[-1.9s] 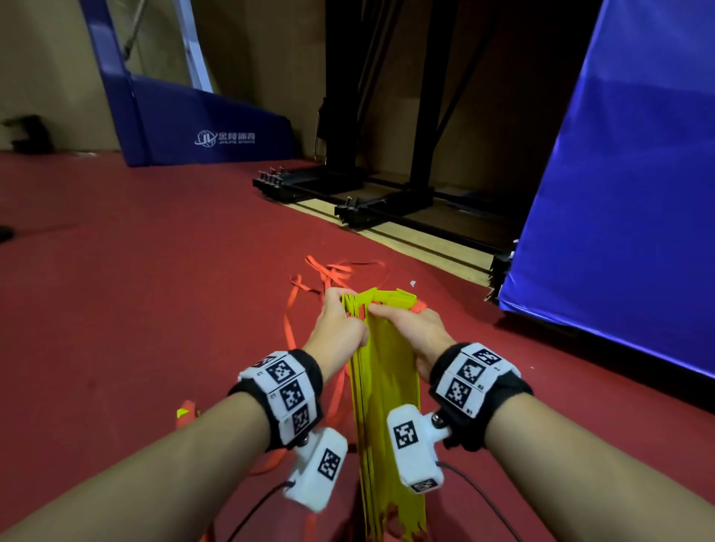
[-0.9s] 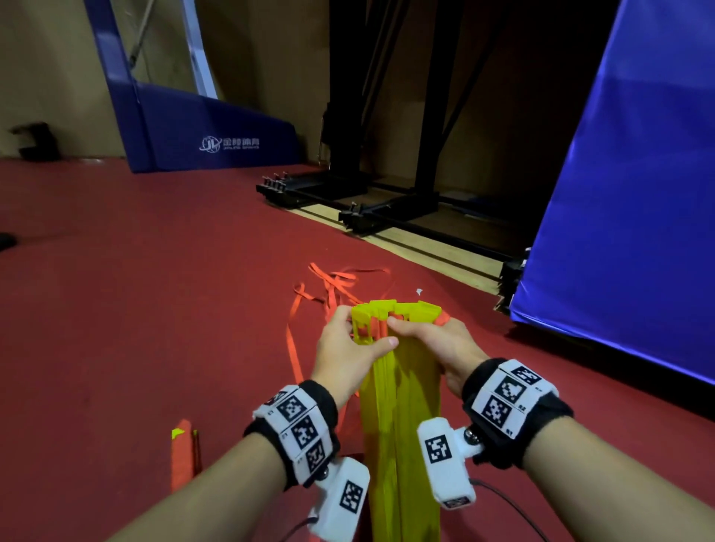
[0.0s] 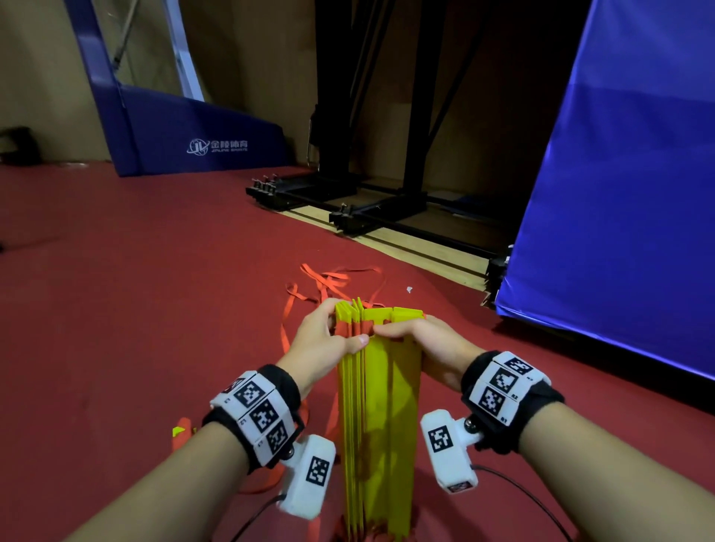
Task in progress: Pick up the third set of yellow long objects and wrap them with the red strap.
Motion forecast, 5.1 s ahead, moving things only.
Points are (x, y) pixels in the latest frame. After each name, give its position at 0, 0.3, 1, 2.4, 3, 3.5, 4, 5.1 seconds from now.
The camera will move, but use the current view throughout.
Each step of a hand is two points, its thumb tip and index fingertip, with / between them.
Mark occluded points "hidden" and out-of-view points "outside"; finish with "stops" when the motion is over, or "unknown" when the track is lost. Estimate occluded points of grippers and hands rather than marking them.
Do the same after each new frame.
bundle of yellow slats: (380, 411) (383, 411) (381, 414) (373, 417) (376, 420) (375, 420) (376, 418) (359, 420)
left hand: (365, 340)/(362, 316) (364, 342)/(358, 318) (378, 350)/(371, 325) (353, 351)/(353, 312) (373, 348)/(353, 318) (368, 366)/(363, 325) (380, 352)/(375, 327) (374, 346)/(357, 320)
right hand: (373, 335)/(369, 333) (385, 329)/(387, 326) (387, 347)/(381, 338) (369, 344)/(361, 332) (373, 344)/(367, 334) (378, 341)/(380, 332) (380, 337)/(382, 331) (369, 296)/(367, 319)

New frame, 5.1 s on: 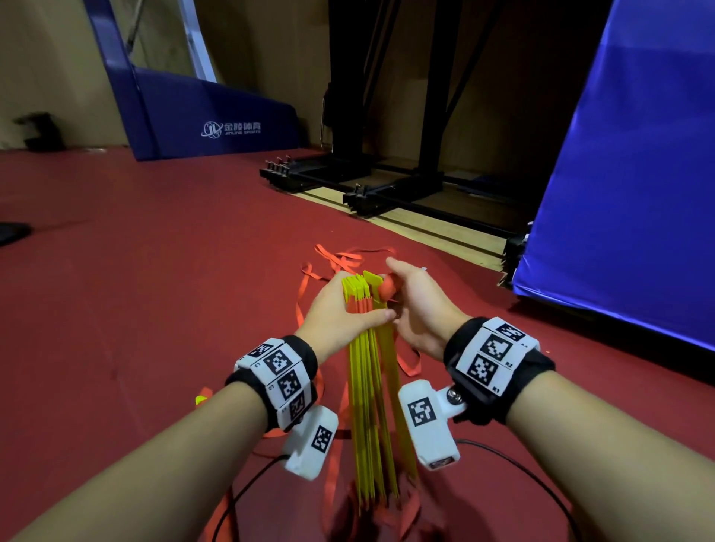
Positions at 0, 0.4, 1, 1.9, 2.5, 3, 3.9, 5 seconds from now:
bundle of yellow slats: (373, 386) (360, 387) (369, 389) (364, 385) (367, 372) (348, 351) (345, 336) (330, 309)
red strap: (337, 264) (390, 315) (395, 340) (356, 316) stops
left hand: (389, 315)/(371, 289) (365, 299)/(348, 283) (373, 313)/(372, 251) (385, 296)/(366, 268) (379, 279)/(344, 289) (333, 262)/(297, 260) (349, 285)/(294, 239) (360, 316)/(324, 288)
right hand: (383, 265)/(381, 286) (388, 299)/(409, 324) (369, 299)/(386, 307) (371, 362)/(392, 349) (349, 358)/(352, 359) (334, 380)/(346, 385) (329, 331)/(322, 360) (344, 415)/(340, 382)

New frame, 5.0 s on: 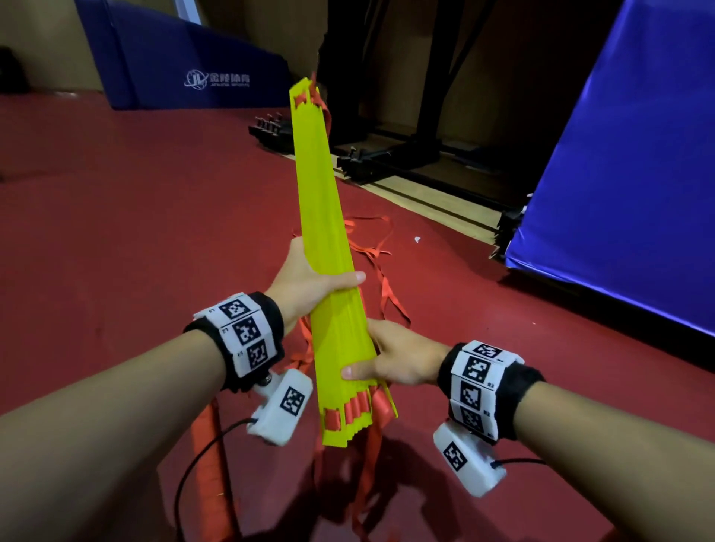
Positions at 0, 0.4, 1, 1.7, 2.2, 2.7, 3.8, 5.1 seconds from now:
bundle of yellow slats: (331, 266) (309, 237) (293, 207) (280, 224) (300, 249) (293, 230) (307, 241) (302, 232)
red strap: (378, 274) (378, 274) (399, 425) (419, 423) (434, 435) (435, 420) (433, 428) (441, 461)
left hand: (362, 274)/(324, 244) (355, 254)/(302, 209) (336, 246)/(281, 226) (327, 245)/(273, 236) (329, 270)/(293, 246) (322, 277)/(295, 243) (366, 243)/(298, 249) (343, 252)/(279, 245)
right hand: (342, 371)/(338, 340) (350, 385)/(360, 342) (368, 368)/(389, 351) (382, 324)/(400, 330) (396, 335)/(400, 340) (407, 329)/(410, 329) (403, 354)/(413, 332) (393, 345)/(406, 335)

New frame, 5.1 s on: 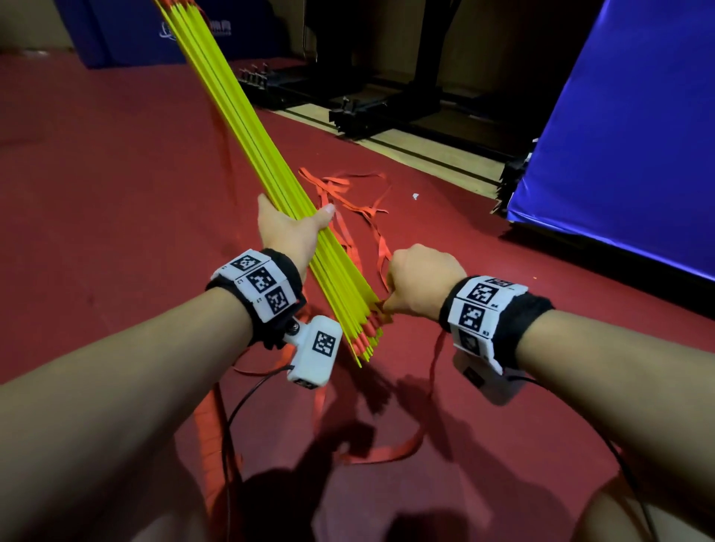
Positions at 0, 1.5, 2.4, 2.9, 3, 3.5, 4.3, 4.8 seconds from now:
bundle of yellow slats: (281, 184) (293, 188) (275, 173) (310, 168) (349, 188) (394, 301) (380, 315) (384, 330)
red strap: (425, 419) (430, 391) (458, 394) (433, 410) (433, 410) (433, 410) (433, 410) (419, 294)
left hand: (327, 204)/(258, 200) (352, 206)/(296, 203) (336, 209)/(303, 196) (357, 228)/(341, 198) (384, 249)/(375, 215) (401, 309)/(397, 292) (374, 246)/(382, 167) (395, 257)/(390, 195)
right hand: (384, 302)/(397, 292) (399, 332)/(406, 321) (402, 305)/(416, 287) (365, 332)/(382, 252) (356, 300)/(373, 217) (363, 263)/(382, 261) (370, 230)/(377, 198) (369, 204)/(379, 216)

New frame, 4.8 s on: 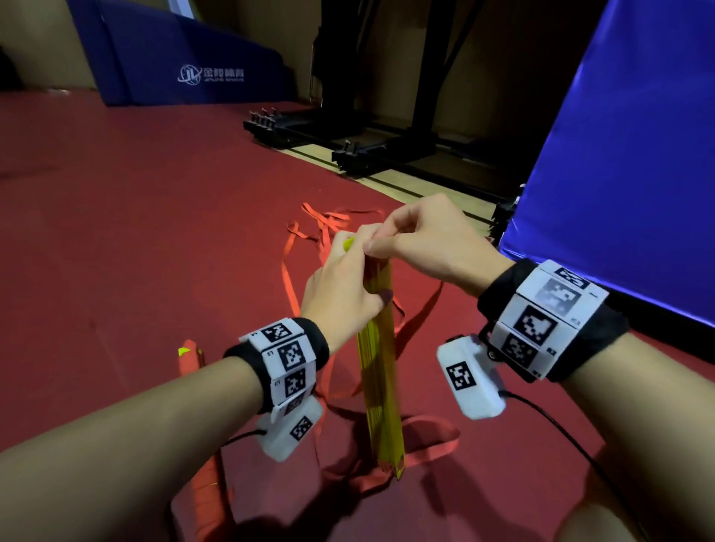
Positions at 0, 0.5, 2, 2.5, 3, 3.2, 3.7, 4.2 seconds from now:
bundle of yellow slats: (380, 360) (389, 359) (381, 345) (361, 349) (357, 349) (356, 345) (348, 275) (350, 322)
red strap: (411, 326) (430, 319) (391, 325) (373, 337) (367, 353) (362, 353) (366, 294) (360, 323)
left hand: (391, 292)/(387, 236) (409, 285)/(405, 235) (387, 254)/(380, 226) (382, 271)/(373, 243) (388, 280)/(360, 232) (382, 291)/(329, 210) (340, 198)/(280, 166) (347, 259)/(339, 269)
right hand: (369, 245)/(377, 255) (405, 231)/(414, 231) (381, 284)/(390, 289) (367, 298)/(375, 291) (360, 322)/(370, 325) (357, 318)/(372, 312) (348, 274)/(359, 285) (336, 285)/(355, 295)

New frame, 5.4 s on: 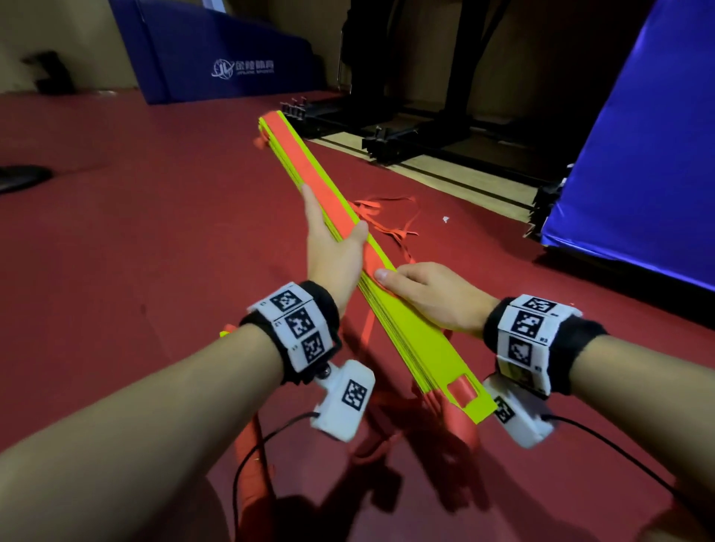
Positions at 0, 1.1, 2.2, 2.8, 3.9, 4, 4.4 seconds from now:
bundle of yellow slats: (369, 268) (291, 225) (356, 276) (378, 311) (377, 323) (374, 322) (362, 324)
red strap: (369, 259) (357, 265) (405, 317) (455, 313) (405, 310) (401, 310) (379, 317)
left hand: (370, 212)/(302, 174) (295, 189)/(227, 179) (369, 248)/(389, 239) (430, 293)/(417, 280) (399, 246)/(411, 201) (392, 246)/(405, 202) (380, 239)/(390, 196)
right hand: (375, 273)/(408, 299) (378, 284)/(375, 298) (376, 263)/(378, 279) (416, 243)/(422, 273) (409, 233)/(401, 252) (398, 238)/(399, 258) (376, 233)/(400, 244)

